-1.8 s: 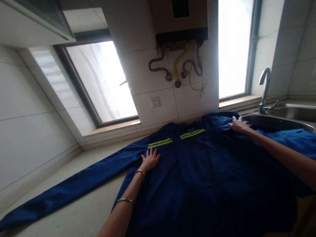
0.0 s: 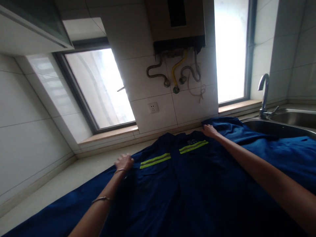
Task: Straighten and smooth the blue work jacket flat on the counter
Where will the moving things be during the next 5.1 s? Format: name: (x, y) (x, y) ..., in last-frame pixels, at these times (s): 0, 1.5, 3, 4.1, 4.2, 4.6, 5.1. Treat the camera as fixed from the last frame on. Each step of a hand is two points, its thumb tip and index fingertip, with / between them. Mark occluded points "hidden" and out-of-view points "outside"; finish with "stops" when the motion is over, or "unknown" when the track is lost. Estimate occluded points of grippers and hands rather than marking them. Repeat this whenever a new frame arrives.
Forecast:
left hand: (133, 158)/(133, 156) (167, 144)/(156, 140) (159, 146)/(160, 149) (161, 152)/(161, 152) (160, 152)/(161, 152) (161, 159)/(161, 156) (155, 154)/(156, 146)
right hand: (201, 129)/(204, 128) (194, 153)/(191, 156) (194, 141)/(191, 140) (196, 138)/(194, 139) (197, 138)/(194, 137) (198, 142)/(193, 134) (200, 138)/(193, 137)

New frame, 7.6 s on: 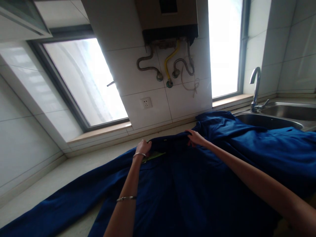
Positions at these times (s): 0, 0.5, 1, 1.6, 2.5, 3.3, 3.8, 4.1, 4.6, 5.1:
blue work jacket with reflective stripes: (179, 188) (179, 188) (178, 186) (179, 182) (176, 178) (176, 178) (179, 180) stops
left hand: (151, 142)/(150, 143) (152, 145)/(157, 142) (151, 134)/(153, 135) (160, 146)/(156, 143) (153, 143)/(151, 143) (160, 145)/(158, 140) (163, 148)/(162, 142) stops
right hand: (188, 137)/(185, 130) (187, 131)/(183, 129) (183, 127)/(181, 127) (172, 143)/(174, 138) (196, 123)/(197, 123) (176, 139)/(176, 135) (181, 124)/(182, 126) unknown

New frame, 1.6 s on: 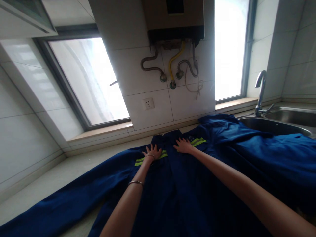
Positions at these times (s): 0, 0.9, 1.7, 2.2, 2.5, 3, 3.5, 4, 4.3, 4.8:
left hand: (161, 149)/(157, 145) (154, 144)/(152, 144) (161, 147)/(160, 142) (164, 150)/(164, 144) (164, 151)/(164, 145) (165, 149)/(164, 144) (164, 149)/(165, 146) (165, 151)/(167, 146) (161, 145)/(162, 147) (164, 148)/(164, 145)
right hand: (174, 146)/(176, 140) (199, 126)/(200, 126) (178, 142)/(178, 137) (184, 126)/(185, 128) unknown

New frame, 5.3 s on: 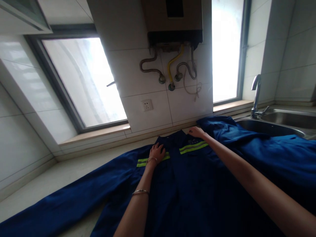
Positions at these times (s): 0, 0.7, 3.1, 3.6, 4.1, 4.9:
right hand: (189, 133)/(190, 133) (173, 144)/(177, 138) (168, 145)/(171, 140) (171, 144)/(172, 141) (160, 135)/(159, 130) (167, 134)/(163, 132)

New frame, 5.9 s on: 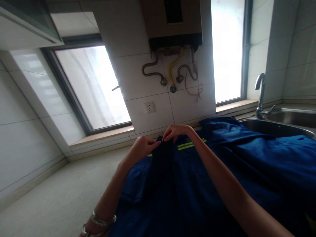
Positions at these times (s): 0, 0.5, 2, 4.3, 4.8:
left hand: (160, 143)/(153, 152) (156, 140)/(158, 136) (148, 136)/(148, 136) unknown
right hand: (166, 141)/(162, 141) (168, 137)/(166, 136) (164, 131)/(162, 131) unknown

